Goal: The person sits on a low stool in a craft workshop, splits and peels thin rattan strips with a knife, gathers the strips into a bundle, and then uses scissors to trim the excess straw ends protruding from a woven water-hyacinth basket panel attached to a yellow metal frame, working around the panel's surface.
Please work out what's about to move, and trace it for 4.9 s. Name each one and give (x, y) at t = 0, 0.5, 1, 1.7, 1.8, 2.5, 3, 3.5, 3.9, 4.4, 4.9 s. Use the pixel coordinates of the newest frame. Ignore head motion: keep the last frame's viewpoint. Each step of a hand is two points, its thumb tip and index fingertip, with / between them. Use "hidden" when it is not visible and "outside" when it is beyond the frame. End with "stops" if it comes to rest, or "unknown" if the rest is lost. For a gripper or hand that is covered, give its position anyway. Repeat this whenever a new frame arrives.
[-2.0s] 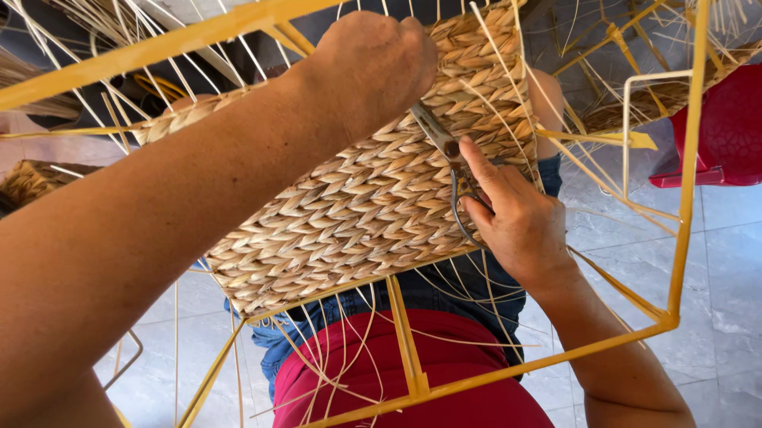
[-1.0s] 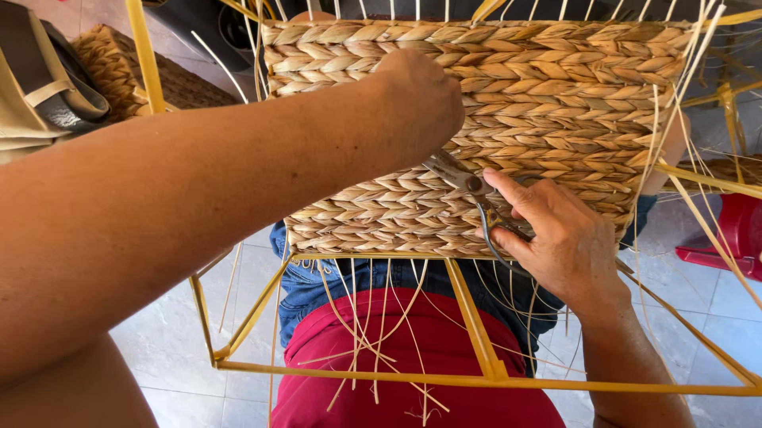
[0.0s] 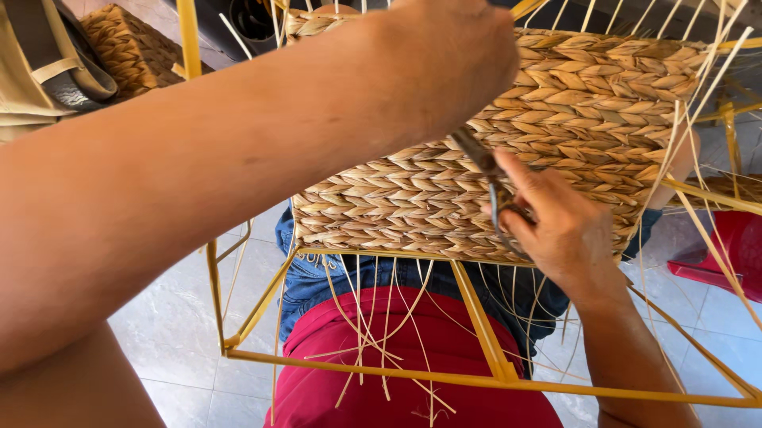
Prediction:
metal scissors: (492, 169) (466, 155) (460, 151) (548, 154) (553, 168) (470, 242) (474, 243) (466, 242) (467, 249) (435, 235) (449, 229)
left hand: (442, 89)/(444, 74) (380, 100)/(384, 91) (381, 106)/(384, 99) (352, 103)/(343, 89) (240, 110)/(246, 110) (318, 257)/(342, 227) (366, 232)/(359, 218) (365, 232)/(358, 228) (358, 216)/(351, 215) (330, 225)/(321, 221) (271, 261)/(300, 210)
right hand: (492, 212)/(500, 153) (481, 205)/(477, 141) (477, 199)/(470, 136) (544, 194)/(556, 138) (551, 207)/(562, 153) (514, 279)/(476, 229) (518, 280)/(478, 231) (503, 275)/(462, 233) (501, 276)/(467, 239) (479, 269)/(435, 222) (498, 262)/(450, 213)

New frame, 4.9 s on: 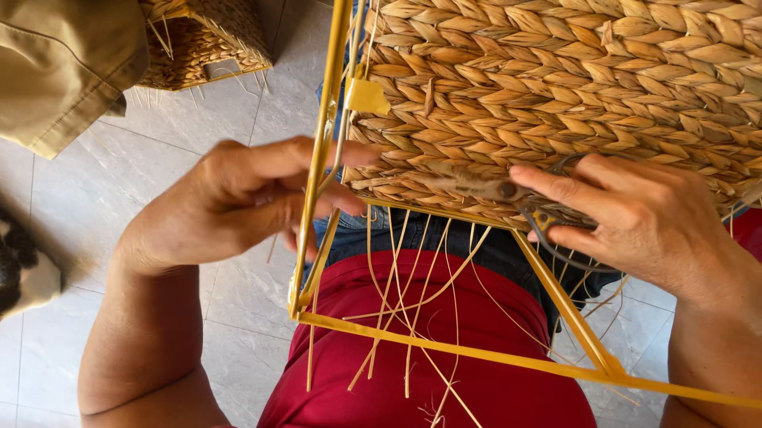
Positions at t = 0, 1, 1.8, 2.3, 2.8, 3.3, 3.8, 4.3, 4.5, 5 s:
metal scissors: (508, 191) (431, 198) (431, 202) (509, 216) (473, 209) (480, 212) (470, 208) (453, 205) (528, 189) (547, 236)
yellow metal frame with woven panel: (560, 97) (551, 105) (545, 108) (540, 108) (535, 112) (538, 111) (533, 114) (535, 110) (534, 111) (534, 118)
left hand: (322, 199)/(370, 141) (379, 191)/(370, 182) (379, 186)/(375, 170) (403, 198)/(395, 187) (391, 206)/(388, 191) (389, 202)/(383, 192) (383, 197)/(377, 194) (384, 192)/(379, 189) (392, 218)/(412, 200) (433, 196)/(429, 186)
right hand: (554, 234)/(518, 173) (478, 236)/(430, 182) (474, 242)/(433, 188) (553, 257)/(523, 201) (521, 238)/(479, 188) (529, 242)/(487, 194) (513, 241)/(471, 194) (497, 241)/(461, 194) (552, 236)/(546, 182) (572, 283)/(566, 223)

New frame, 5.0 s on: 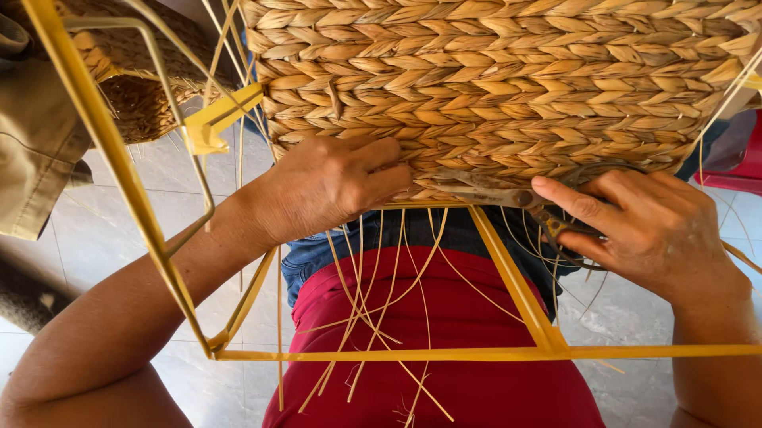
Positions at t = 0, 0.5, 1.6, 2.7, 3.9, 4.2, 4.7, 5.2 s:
metal scissors: (524, 199) (483, 194) (510, 201) (493, 200) (624, 204) (573, 189) (517, 157) (495, 151)
yellow metal frame with woven panel: (488, 77) (483, 84) (486, 83) (490, 68) (479, 75) stops
left hand: (389, 188)/(381, 178) (376, 190)/(372, 175) (391, 185)/(392, 174) (402, 174)/(404, 161) (433, 63)/(466, 2) (430, 77)/(474, 59) (447, 72)/(452, 55) (450, 56)/(448, 48)
right hand: (564, 241)/(537, 181) (530, 230)/(491, 177) (555, 236)/(522, 185) (540, 230)/(502, 188) (591, 220)/(640, 181) (546, 229)/(597, 180) (520, 213)/(548, 145) (505, 208)/(524, 144)

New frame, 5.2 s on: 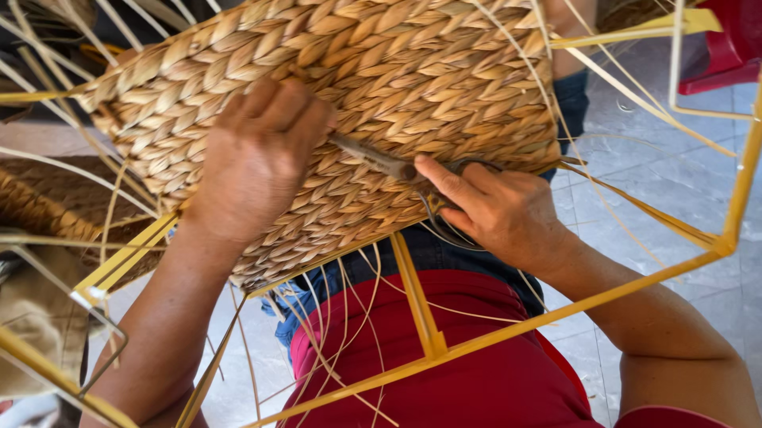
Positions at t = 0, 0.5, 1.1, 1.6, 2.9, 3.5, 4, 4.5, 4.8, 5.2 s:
metal scissors: (408, 172) (543, 203) (531, 208) (502, 196) (522, 199) (525, 199) (558, 178) (566, 157) (566, 151) (648, 82)
yellow metal frame with woven panel: (351, 125) (339, 132) (338, 128) (338, 127) (338, 128) (337, 124) (347, 110) (351, 107) (351, 107) (361, 38)
left hand: (325, 119)/(317, 115) (405, 153)/(429, 131) (410, 166)/(439, 150) (419, 163)/(447, 136) (419, 159)/(444, 140) (418, 158)/(443, 139) (343, 202)/(361, 177) (90, 322)/(94, 291) outside outside
right hand: (447, 214)/(422, 160) (528, 238)/(561, 194) (517, 245)/(548, 200) (497, 236)/(520, 188) (516, 230)/(539, 185) (532, 228)/(540, 186) (533, 212)/(568, 170) (540, 186)/(584, 134) (542, 180)/(584, 128) (602, 112)/(674, 43)

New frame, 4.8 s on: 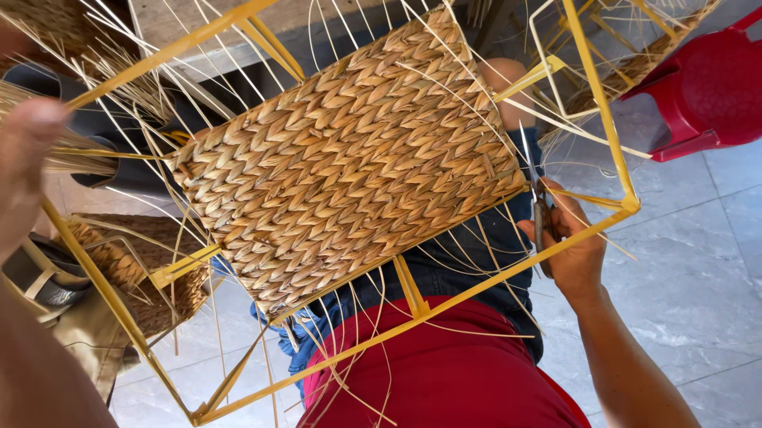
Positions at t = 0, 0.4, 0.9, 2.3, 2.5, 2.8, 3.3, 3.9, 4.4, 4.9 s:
metal scissors: (538, 199) (585, 140) (650, 108) outside outside (647, 103) (486, 142) (381, 218) stops
yellow metal frame with woven panel: (357, 166) (361, 118) outside (409, 56) (402, 110) (385, 131) (353, 166) (341, 158) (355, 157) (369, 158)
left hand: (115, 129)/(110, 105) (97, 100)/(112, 104) outside (485, 371)/(510, 315) (481, 373)/(513, 317) (397, 367)/(419, 337) (273, 326)/(288, 307) (323, 290)/(317, 256) (313, 243)/(344, 219) (329, 238)/(340, 215)
right hand: (523, 225)/(548, 179) (557, 164)/(596, 112) (604, 136)/(634, 85) outside outside unknown

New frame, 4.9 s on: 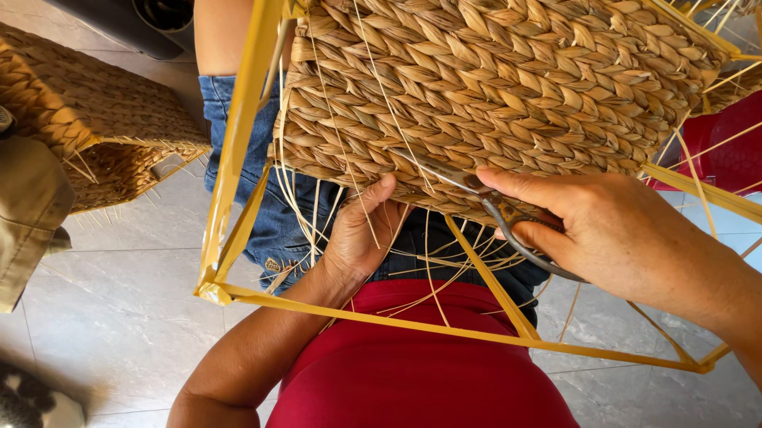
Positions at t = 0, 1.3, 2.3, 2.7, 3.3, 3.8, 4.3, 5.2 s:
metal scissors: (479, 187) (468, 206) (470, 198) (455, 194) (466, 207) (470, 202) (467, 201) (481, 206)
left hand: (387, 180)/(398, 152) (391, 179)/(389, 145) (392, 183)/(387, 146) (394, 182)/(386, 147) (392, 187)/(394, 154) (394, 188)/(402, 159) (397, 190)/(401, 160) (386, 184)/(383, 157)
right hand: (511, 235)/(476, 165) (473, 253)/(458, 188) (496, 250)/(467, 174) (486, 248)/(460, 177) (468, 246)/(453, 183) (493, 253)/(462, 175) (486, 251)/(461, 177) (511, 260)/(483, 186)

